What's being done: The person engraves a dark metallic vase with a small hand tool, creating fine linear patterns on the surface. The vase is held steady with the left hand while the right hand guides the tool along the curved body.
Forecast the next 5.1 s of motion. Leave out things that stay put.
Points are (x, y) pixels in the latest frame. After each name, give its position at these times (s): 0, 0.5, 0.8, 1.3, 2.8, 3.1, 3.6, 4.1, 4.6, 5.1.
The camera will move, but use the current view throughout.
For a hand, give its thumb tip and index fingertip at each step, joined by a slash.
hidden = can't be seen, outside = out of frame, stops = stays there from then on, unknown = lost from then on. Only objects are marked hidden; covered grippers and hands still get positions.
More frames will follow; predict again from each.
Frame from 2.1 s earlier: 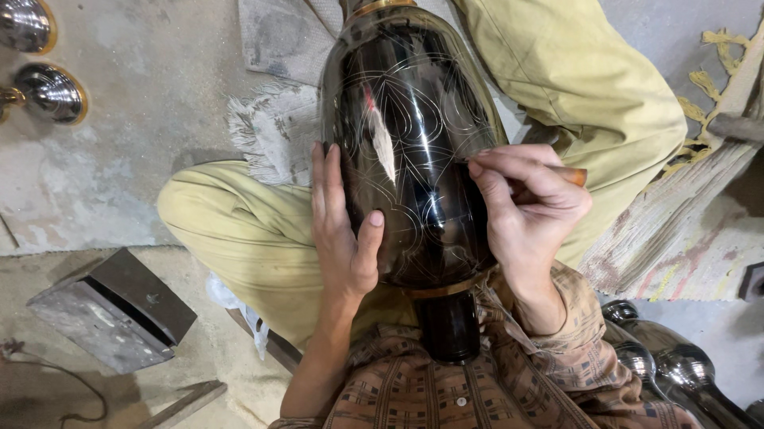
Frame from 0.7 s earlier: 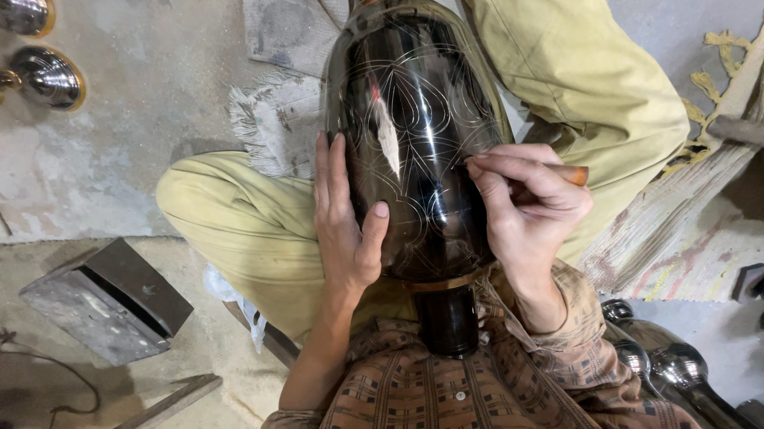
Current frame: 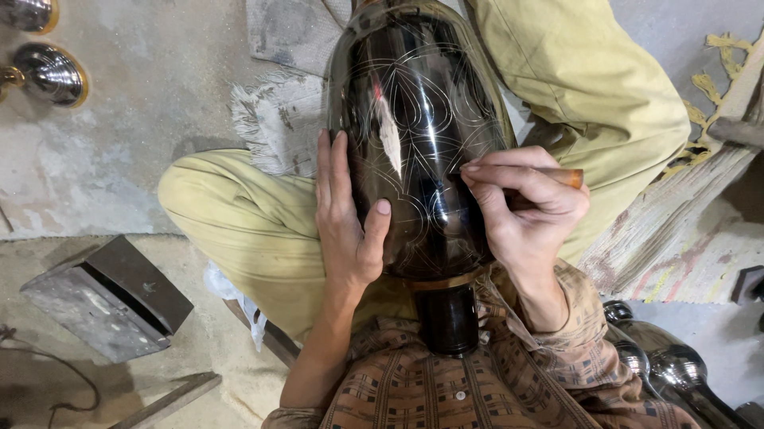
dark metallic engraved vase: (418, 153) (419, 154) (417, 155) (418, 153) (443, 153) stops
engraving tool with orange wooden handle: (559, 178) (561, 175) (557, 176) (559, 173) (565, 90) (555, 83) (551, 84) (549, 82) (549, 83) (553, 88)
left hand: (384, 200)/(336, 134) (384, 200)/(335, 133) (384, 199)/(336, 134) (383, 199)/(334, 134) (407, 199)/(348, 138) (410, 199)/(352, 140) (407, 201)/(350, 142) (411, 201)/(351, 141) stops
right hand: (475, 168)/(476, 167) (474, 167)/(475, 169) (472, 170)/(471, 172) (472, 169)/(472, 172) (489, 136)/(494, 127) (486, 140)/(488, 127) (478, 137)/(486, 137) stops

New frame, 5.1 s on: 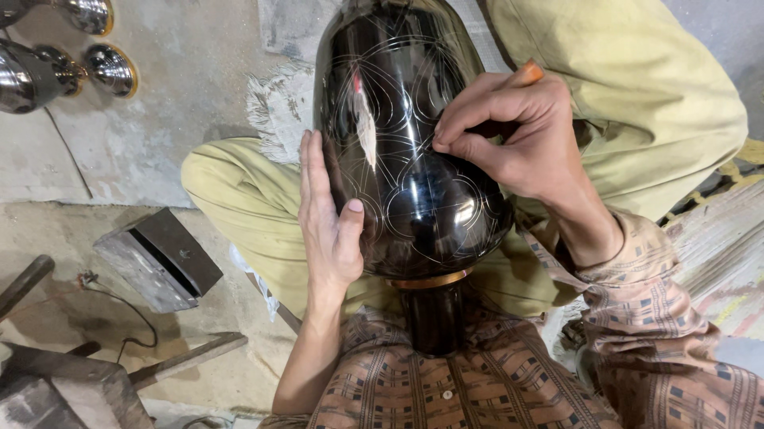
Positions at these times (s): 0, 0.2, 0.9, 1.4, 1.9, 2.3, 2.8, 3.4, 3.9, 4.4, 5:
engraving tool with orange wooden handle: (523, 77) (526, 77) (543, 92) (556, 106) (561, 117) (563, 126) (569, 144) (575, 157) (573, 155) (526, 224) (517, 223)
right hand: (445, 139)/(445, 139) (447, 142)/(447, 140) (458, 143)/(462, 146) (477, 150)/(472, 150) (474, 157)/(475, 151) (474, 159)/(477, 154) (477, 165)/(483, 162) (480, 170)/(485, 167) (488, 176)/(496, 172) (448, 230)/(441, 232) (432, 218)/(432, 224)

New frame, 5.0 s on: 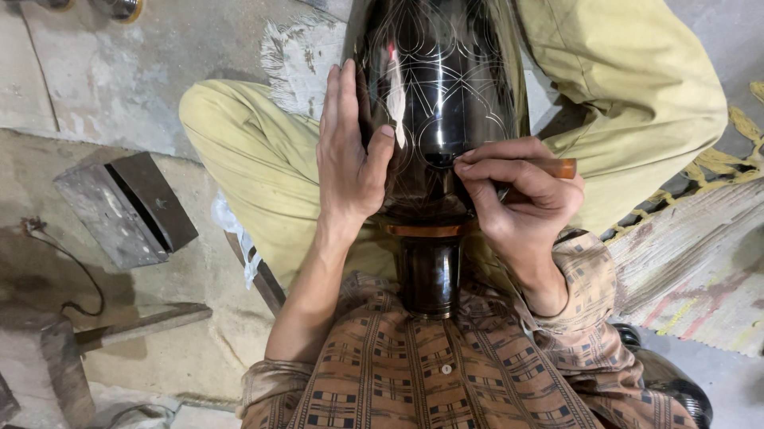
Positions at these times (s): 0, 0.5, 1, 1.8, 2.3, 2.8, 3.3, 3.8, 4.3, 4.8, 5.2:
dark metallic engraved vase: (432, 105) (432, 107) (435, 110) (441, 124) (442, 128) (440, 132) (443, 125) (447, 109) (442, 104) stops
engraving tool with orange wooden handle: (552, 168) (551, 159) (554, 156) (560, 152) (567, 157) (569, 165) (573, 169) (587, 197) (584, 195) (584, 198) (582, 202)
right hand: (465, 164)/(468, 166) (474, 168)/(466, 171) (473, 171)/(468, 178) (489, 180)/(478, 189) (495, 184)/(483, 194) (498, 194)/(489, 203) (506, 196)/(502, 202) (513, 177)/(518, 180) stops

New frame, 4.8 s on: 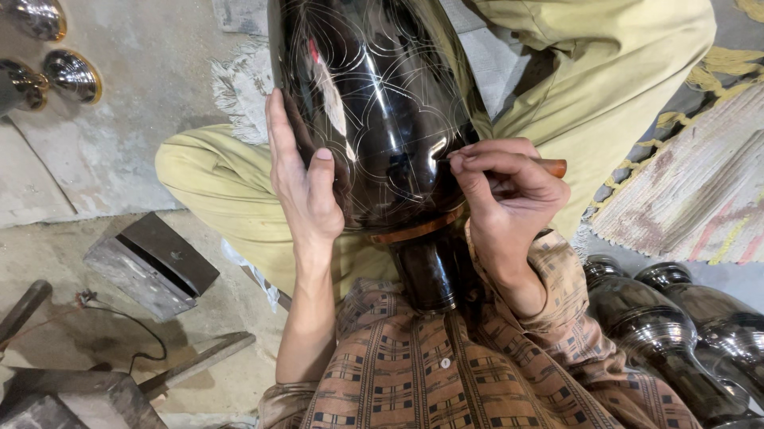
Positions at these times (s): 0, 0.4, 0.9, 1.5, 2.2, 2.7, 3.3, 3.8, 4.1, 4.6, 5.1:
engraving tool with orange wooden handle: (547, 168) (546, 173) (545, 184) (542, 189) (539, 205) (537, 207) (535, 214) (528, 220) (570, 184) (505, 58) (555, 82)
left hand: (320, 153)/(273, 93) (322, 153)/(274, 94) (323, 151)/(272, 91) (326, 154)/(275, 92) (325, 149)/(274, 90) (327, 148)/(273, 88) (329, 149)/(275, 88) (327, 146)/(276, 90) (330, 149)/(278, 93) (308, 157)/(263, 96) (293, 170)/(290, 112)
right hand: (459, 159)/(465, 162) (461, 163)/(467, 168) (459, 171)/(466, 175) (460, 173)/(467, 178) (453, 179)/(459, 189) (453, 182)/(459, 193) (449, 189)/(455, 200) (442, 193)/(448, 205) (493, 169)/(484, 174) (482, 57)/(488, 98) (478, 102)/(479, 65)

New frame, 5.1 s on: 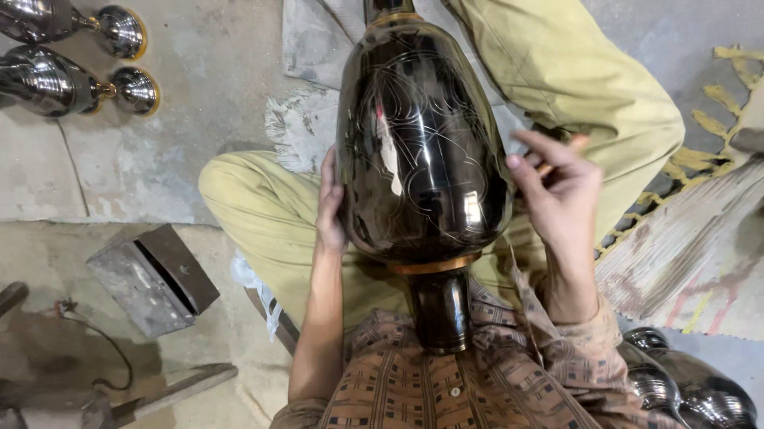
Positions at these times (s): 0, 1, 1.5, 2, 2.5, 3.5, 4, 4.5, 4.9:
dark metallic engraved vase: (420, 153) (397, 134) (394, 133) (392, 132) stops
engraving tool with orange wooden handle: (569, 148) (528, 132) (520, 140) (518, 140) (512, 144) (505, 144) (502, 144) (497, 145) (496, 141)
left hand: (337, 188)/(334, 142) (354, 168)/(326, 120) (352, 167)/(325, 121) stops
right hand: (507, 155)/(511, 127) (453, 130)/(458, 114) (450, 134)/(445, 128) (447, 134)/(445, 125) (440, 136)/(439, 132) (435, 144)/(433, 140) (430, 143)/(429, 143) (427, 149)/(423, 150) (423, 151)/(422, 153)

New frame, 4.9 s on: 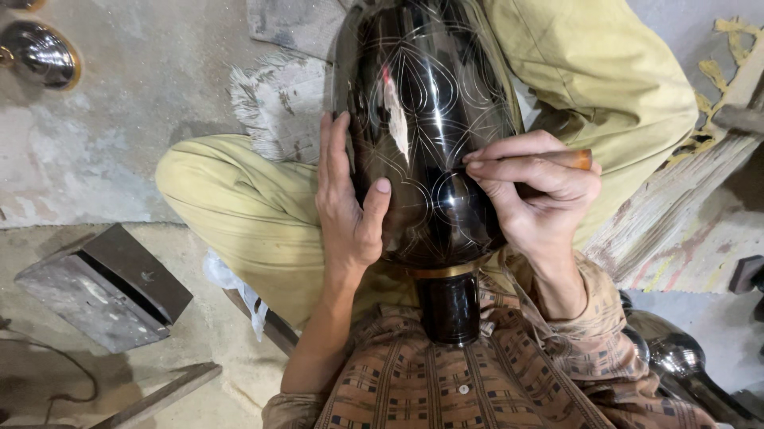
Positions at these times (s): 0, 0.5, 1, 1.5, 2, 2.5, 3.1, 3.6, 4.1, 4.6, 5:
dark metallic engraved vase: (425, 138) (425, 139) (426, 138) (442, 141) (460, 138) stops
engraving tool with orange wooden handle: (568, 160) (567, 160) (569, 158) (600, 102) (566, 64) (561, 61) (563, 66) (568, 74) (577, 85) (580, 98) (588, 112)
left hand: (383, 179)/(339, 117) (384, 178)/(340, 117) (385, 178)/(340, 122) (394, 185)/(345, 123) (419, 184)/(362, 124) (422, 184)/(361, 124) (423, 184)/(364, 122) (420, 182)/(362, 121) stops
right hand: (474, 163)/(477, 167) (476, 161)/(478, 165) (479, 166)/(479, 171) (517, 126)/(520, 129) (493, 126)/(496, 119) (495, 122)/(496, 122) (498, 126)/(499, 127) (498, 130)/(501, 130) (502, 131)/(510, 130) (509, 139)/(512, 136) (513, 145)/(517, 138)

